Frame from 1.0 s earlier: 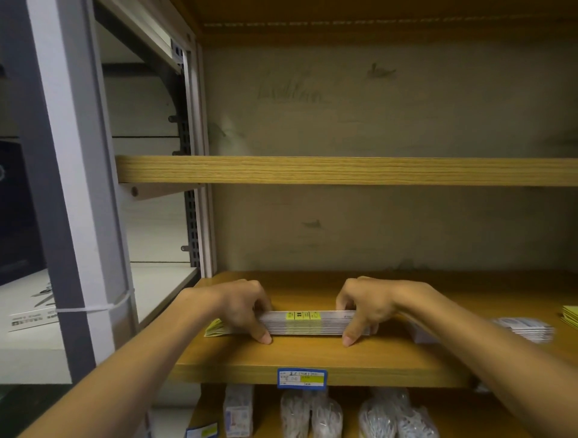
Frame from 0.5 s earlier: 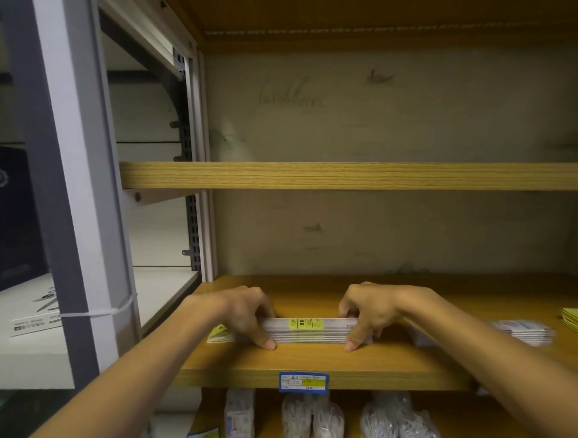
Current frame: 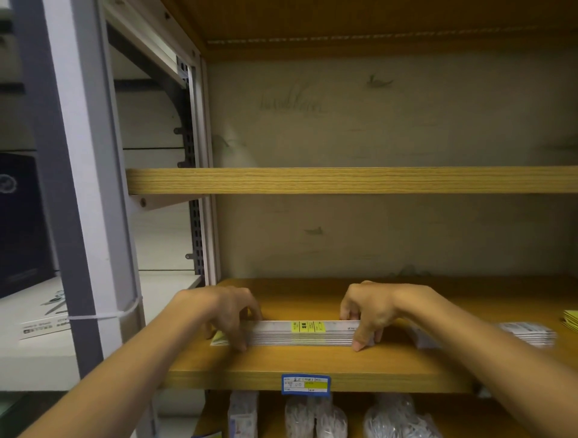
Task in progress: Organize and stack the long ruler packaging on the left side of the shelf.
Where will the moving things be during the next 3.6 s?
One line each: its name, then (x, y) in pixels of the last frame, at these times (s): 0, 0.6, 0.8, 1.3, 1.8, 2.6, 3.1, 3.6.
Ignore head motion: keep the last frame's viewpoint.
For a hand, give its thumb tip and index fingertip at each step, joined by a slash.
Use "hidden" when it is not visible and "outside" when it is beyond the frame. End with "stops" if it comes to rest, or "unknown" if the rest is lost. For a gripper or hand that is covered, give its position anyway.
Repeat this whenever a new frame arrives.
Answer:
left hand: (244, 346)/(263, 319) (267, 344)/(274, 317) (266, 340)/(272, 320) (240, 346)/(259, 318) (249, 346)/(263, 318) (262, 342)/(270, 320) (251, 347)/(268, 316) (245, 344)/(261, 317)
right hand: (354, 345)/(343, 327) (351, 345)/(337, 315) (353, 344)/(339, 325) (357, 346)/(337, 319) (357, 342)/(340, 327) stops

